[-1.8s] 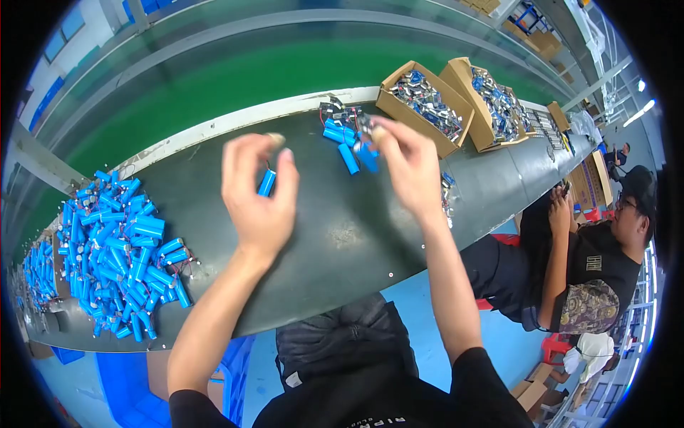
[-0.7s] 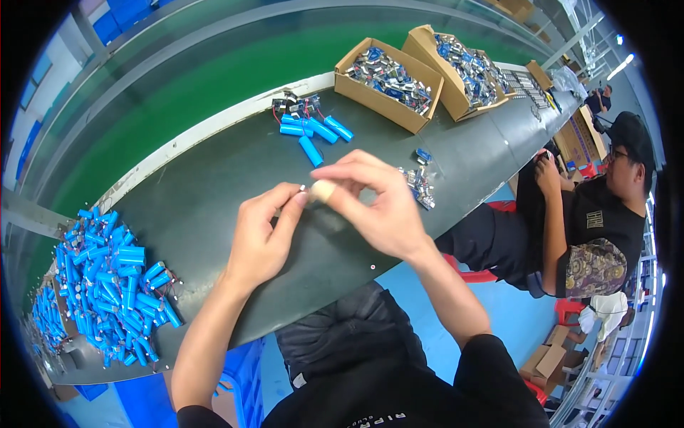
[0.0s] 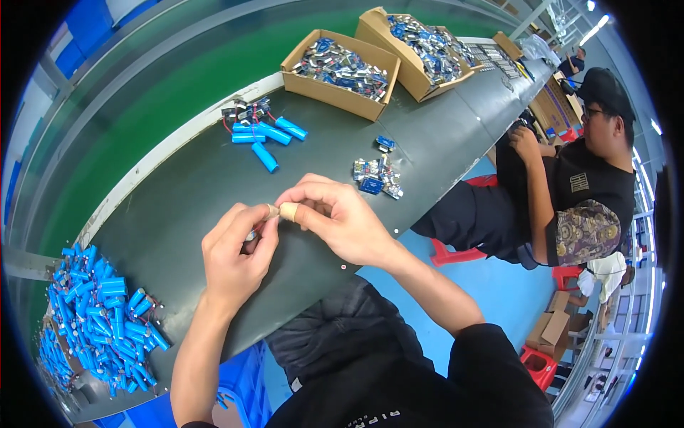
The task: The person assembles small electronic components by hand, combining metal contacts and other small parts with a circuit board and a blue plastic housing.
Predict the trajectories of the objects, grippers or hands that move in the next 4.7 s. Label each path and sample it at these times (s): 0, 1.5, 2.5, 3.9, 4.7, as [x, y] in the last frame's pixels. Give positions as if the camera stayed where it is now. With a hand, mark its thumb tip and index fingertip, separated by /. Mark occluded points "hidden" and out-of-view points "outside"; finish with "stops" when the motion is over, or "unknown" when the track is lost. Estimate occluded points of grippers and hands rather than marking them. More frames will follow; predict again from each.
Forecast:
blue cylindrical battery with wires: [251, 238] [225, 226] [227, 219] hidden [227, 236]
small blue circuit board: [385, 143] [255, 194] [265, 197] [268, 214] [249, 196]
left hand: [272, 220]/[269, 212] [251, 207]/[242, 197] [248, 203]/[241, 196] [254, 220]/[252, 206] [254, 210]/[244, 205]
right hand: [284, 212]/[280, 210] [272, 196]/[261, 171] [281, 191]/[265, 177] [280, 201]/[265, 197] [270, 208]/[255, 185]

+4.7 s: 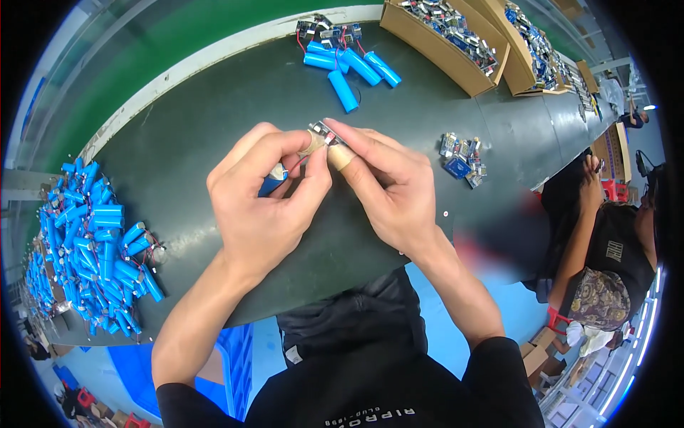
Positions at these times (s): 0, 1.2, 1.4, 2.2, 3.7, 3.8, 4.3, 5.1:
blue cylindrical battery with wires: [273, 180] [281, 173] [283, 174] [288, 186] [296, 185] [298, 184] [297, 186] [300, 175]
small blue circuit board: [324, 134] [334, 134] [332, 134] [327, 142] [336, 146] [338, 145] [335, 147] [335, 141]
left hand: [318, 154]/[307, 144] [325, 151]/[316, 136] [319, 152]/[310, 137] [319, 159]/[312, 146] [329, 170]/[316, 155] [331, 169]/[318, 154] [330, 168]/[320, 153] [330, 164]/[317, 148]
right hand: [338, 157]/[326, 122] [341, 158]/[328, 114] [340, 158]/[328, 118] [339, 169]/[327, 124] [351, 164]/[340, 125] [351, 164]/[341, 123] [346, 166]/[335, 124] [350, 159]/[338, 120]

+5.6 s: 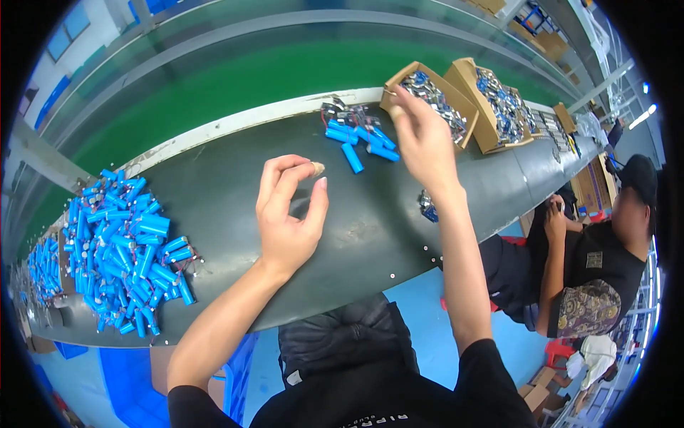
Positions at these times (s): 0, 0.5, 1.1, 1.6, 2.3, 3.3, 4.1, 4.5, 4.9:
blue cylindrical battery with wires: hidden hidden hidden hidden [57, 178] [297, 199] [321, 221] [314, 225] [324, 233]
blue cylindrical battery with wires: hidden hidden hidden hidden hidden [341, 244] [351, 257] [359, 262] [363, 262]
left hand: [320, 184]/[316, 170] [135, 189]/[127, 185] [94, 224]/[87, 217] [104, 202]/[100, 196] [57, 195]/[53, 186] [288, 208]/[290, 185] [316, 262]/[329, 219] [313, 269]/[322, 237] [321, 273]/[330, 240]
right hand: [397, 109]/[397, 90] [387, 219]/[379, 207] [383, 218]/[374, 207] [382, 221]/[373, 210] [381, 221]/[374, 211] [356, 232]/[325, 248] [357, 274]/[336, 244] [341, 289]/[342, 246] [355, 276]/[345, 252]

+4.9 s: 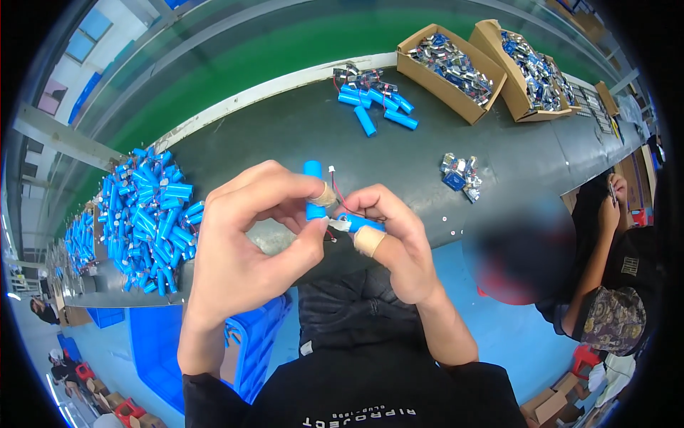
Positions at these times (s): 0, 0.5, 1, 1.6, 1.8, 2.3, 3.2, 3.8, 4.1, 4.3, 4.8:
blue cylindrical battery with wires: [314, 189] [339, 200] [203, 177] stops
blue cylindrical battery with wires: [361, 225] [379, 235] [420, 215] [389, 197] [390, 179] [358, 182] [337, 209] [348, 230] [346, 227] [365, 200] [325, 208]
left hand: [311, 232]/[319, 197] [331, 242]/[343, 209] [203, 196]/[207, 180] [372, 206]/[370, 184] [386, 196]/[382, 175] [357, 198]/[361, 169] [361, 192]/[362, 183] [367, 198]/[373, 208] [365, 198]/[372, 203] [372, 207]/[362, 175] [357, 193]/[355, 183]
right hand: [351, 239]/[343, 213] [360, 251]/[370, 239] [438, 194]/[413, 219] [443, 183]/[380, 151] [410, 192]/[392, 143] [398, 166]/[393, 159] [380, 189]/[376, 185] [380, 196]/[382, 188] [382, 201]/[383, 197] [389, 187]/[387, 188] [376, 188]/[371, 186]

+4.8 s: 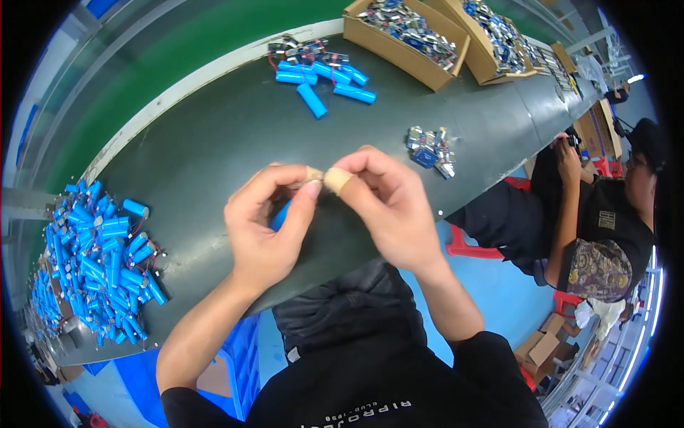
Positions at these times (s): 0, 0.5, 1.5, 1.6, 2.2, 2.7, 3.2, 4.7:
blue cylindrical battery with wires: [281, 216] [279, 210] [285, 210] [286, 210] [283, 206] [270, 198] [266, 196] [267, 189]
small blue circuit board: [424, 157] [424, 157] [403, 179] [403, 180] [381, 154] [307, 153] [309, 149] [307, 146]
left hand: [315, 191]/[312, 179] [310, 188]/[306, 182] [317, 191]/[313, 184] [317, 191]/[314, 184] [314, 182]/[307, 176] [299, 166]/[289, 158] [293, 165]/[283, 150] [292, 160]/[287, 147]
right hand: [339, 181]/[332, 179] [357, 180]/[355, 173] [412, 197]/[417, 188] [415, 199]/[423, 189] [381, 171]/[381, 154] [307, 176]/[298, 138] [310, 173]/[299, 140] [315, 168]/[306, 136]

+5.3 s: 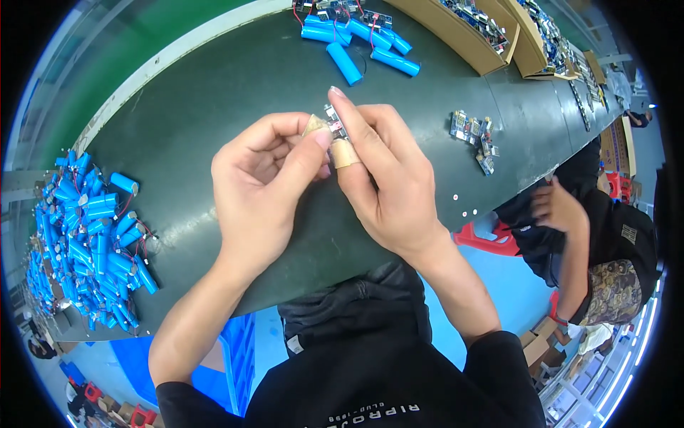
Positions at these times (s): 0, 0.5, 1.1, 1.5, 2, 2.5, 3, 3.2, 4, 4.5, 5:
blue cylindrical battery with wires: [280, 173] [280, 177] [283, 176] [287, 176] [289, 177] [285, 177] [281, 183] [280, 183] [287, 187] stops
small blue circuit board: [336, 122] [332, 127] [333, 120] [330, 120] [331, 120] [325, 123] [323, 126] [321, 128] [326, 131] [332, 132] [335, 140]
left hand: [318, 141]/[322, 125] [320, 143]/[314, 128] [322, 139]/[312, 124] [323, 140]/[311, 121] [319, 139]/[310, 121] [305, 139]/[303, 116] [302, 146]/[301, 119] [301, 147]/[302, 120] [316, 153]/[307, 135] [324, 154]/[312, 138] [324, 161]/[313, 144]
right hand: [339, 149]/[330, 96] [336, 152]/[326, 104] [339, 147]/[331, 107] [341, 146]/[332, 109] [339, 146]/[330, 107] [334, 148]/[326, 111] [329, 152]/[322, 115] [326, 164]/[325, 120] [333, 157]/[327, 112] [338, 154]/[332, 111] [341, 160]/[333, 116]

